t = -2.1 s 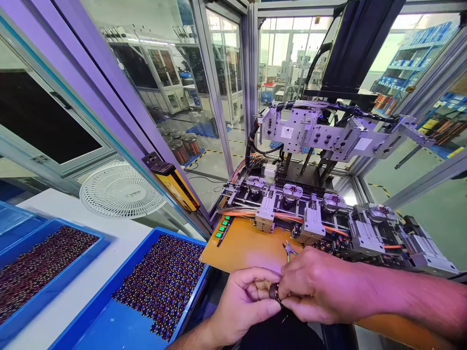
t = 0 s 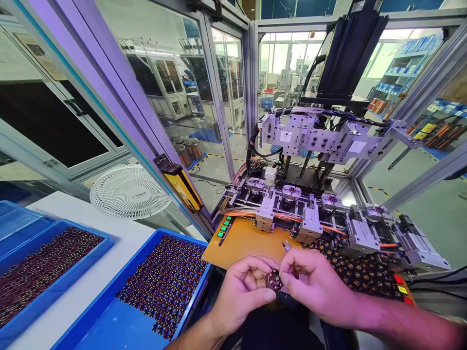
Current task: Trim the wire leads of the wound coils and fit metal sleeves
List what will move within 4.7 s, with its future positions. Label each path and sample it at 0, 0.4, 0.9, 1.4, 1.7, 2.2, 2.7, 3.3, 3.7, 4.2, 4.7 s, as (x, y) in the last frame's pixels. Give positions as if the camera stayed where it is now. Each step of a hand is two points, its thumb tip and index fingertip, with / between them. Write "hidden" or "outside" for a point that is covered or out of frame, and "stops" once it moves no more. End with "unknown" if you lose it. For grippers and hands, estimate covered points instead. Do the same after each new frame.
left hand: (276, 298)/(270, 273) (276, 297)/(267, 265) (278, 302)/(269, 269) (280, 299)/(271, 270) (279, 298)/(272, 273) (277, 288)/(272, 276) (275, 284)/(265, 261) (271, 278)/(274, 262) (273, 279)/(277, 265) (281, 290)/(279, 268) (283, 293)/(278, 271)
right hand: (281, 277)/(286, 286) (284, 282)/(278, 279) (277, 285)/(279, 289) (278, 284)/(278, 290) (279, 282)/(278, 291) (283, 283)/(278, 291) (286, 280)/(281, 283) (282, 275)/(283, 286) (277, 269)/(281, 282) (278, 267)/(283, 287) (280, 273)/(285, 286)

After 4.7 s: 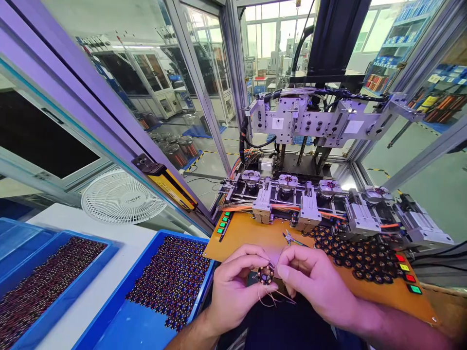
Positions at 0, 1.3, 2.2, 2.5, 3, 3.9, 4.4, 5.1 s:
small round copper-wound stator coil: (266, 274) (265, 275) (265, 270) (265, 269) (267, 270) (261, 256) (258, 253) (259, 250)
left hand: (279, 289)/(272, 267) (278, 303)/(270, 263) (276, 296)/(269, 258) (274, 293)/(270, 258) (276, 297)/(274, 261) (268, 266)/(268, 246) (265, 258)/(265, 244) (268, 259)/(263, 243)
right hand: (274, 269)/(281, 280) (284, 284)/(274, 281) (282, 274)/(270, 281) (286, 276)/(272, 281) (293, 278)/(278, 277) (280, 252)/(277, 256) (269, 286)/(263, 292) unknown

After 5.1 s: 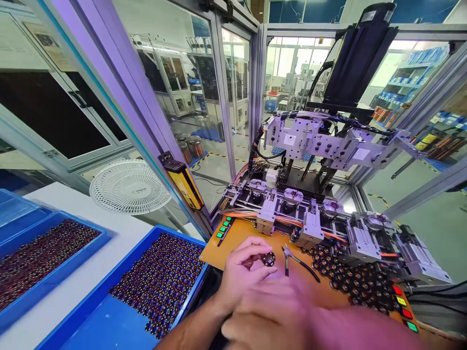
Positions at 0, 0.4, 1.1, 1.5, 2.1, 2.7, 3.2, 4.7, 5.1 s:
small round copper-wound stator coil: (268, 259) (266, 268) (273, 273) (278, 284) (272, 274) (273, 264) (276, 274) (275, 267) (276, 273)
left hand: (275, 270)/(273, 253) (276, 288)/(267, 256) (281, 294)/(277, 264) (284, 308)/(284, 275) (281, 297)/(273, 267) (280, 279)/(275, 259) (282, 283)/(281, 267) (275, 271)/(275, 259) (273, 275)/(277, 266)

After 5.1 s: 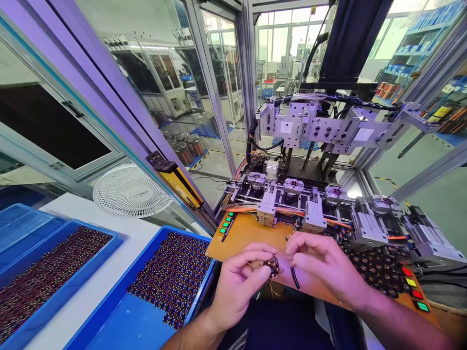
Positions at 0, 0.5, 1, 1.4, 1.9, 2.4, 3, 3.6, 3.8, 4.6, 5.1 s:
small round copper-wound stator coil: (271, 266) (275, 275) (275, 278) (276, 279) (273, 272) (270, 272) (269, 278) (272, 282) stops
left hand: (269, 269)/(273, 259) (273, 274)/(280, 268) (274, 277)/(279, 271) (273, 277)/(278, 270) (282, 285)/(283, 267) (278, 285)/(281, 265) (278, 291)/(283, 270) (277, 293)/(284, 272) (278, 295)/(285, 277) (272, 296)/(280, 274) (273, 298)/(283, 275)
right hand: (285, 254)/(286, 260) (276, 269)/(284, 277) (280, 276)/(291, 289) (284, 279)/(289, 294) (293, 280)/(289, 275) (293, 273)/(284, 280) (283, 277)/(285, 288) (283, 289)/(287, 306) (282, 289)/(287, 307) (281, 277)/(284, 289) (292, 281)/(287, 290)

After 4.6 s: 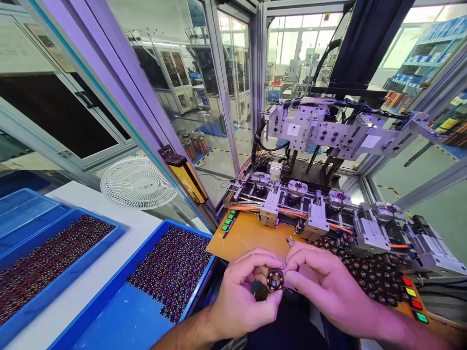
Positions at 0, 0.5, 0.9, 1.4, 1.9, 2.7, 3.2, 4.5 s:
small round copper-wound stator coil: (275, 280) (276, 279) (277, 280) (276, 281) (276, 279) (279, 285) (277, 286) (278, 304)
left hand: (277, 292)/(286, 271) (277, 294)/(289, 272) (276, 294)/(288, 273) (276, 297)/(286, 276) (278, 299)/(288, 274) (289, 309)/(292, 279) (290, 311)/(287, 282) outside/(283, 298)
right hand: (286, 274)/(288, 286) (298, 279)/(293, 287) (295, 284)/(287, 289) (299, 285)/(284, 288) (301, 287)/(293, 297) (301, 286)/(291, 292) (296, 288)/(292, 298) (292, 311)/(283, 304)

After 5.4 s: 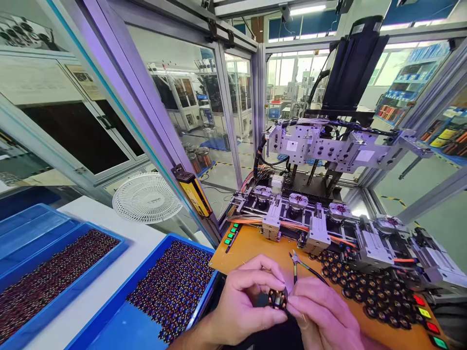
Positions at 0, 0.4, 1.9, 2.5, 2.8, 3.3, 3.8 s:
small round copper-wound stator coil: (277, 298) (279, 278) (283, 282) (289, 289) (290, 291) (291, 277) (287, 281)
left hand: (291, 332)/(289, 293) (285, 326)/(280, 265) (278, 298)/(286, 283) (272, 296)/(277, 252) (288, 270)/(294, 291) (292, 286)/(292, 270) (281, 306)/(267, 288)
right hand: (298, 305)/(287, 308) (294, 284)/(287, 290) (299, 283)/(293, 293) (309, 298)/(299, 303) (310, 299)/(300, 303) (308, 287)/(299, 291) (306, 281)/(299, 287)

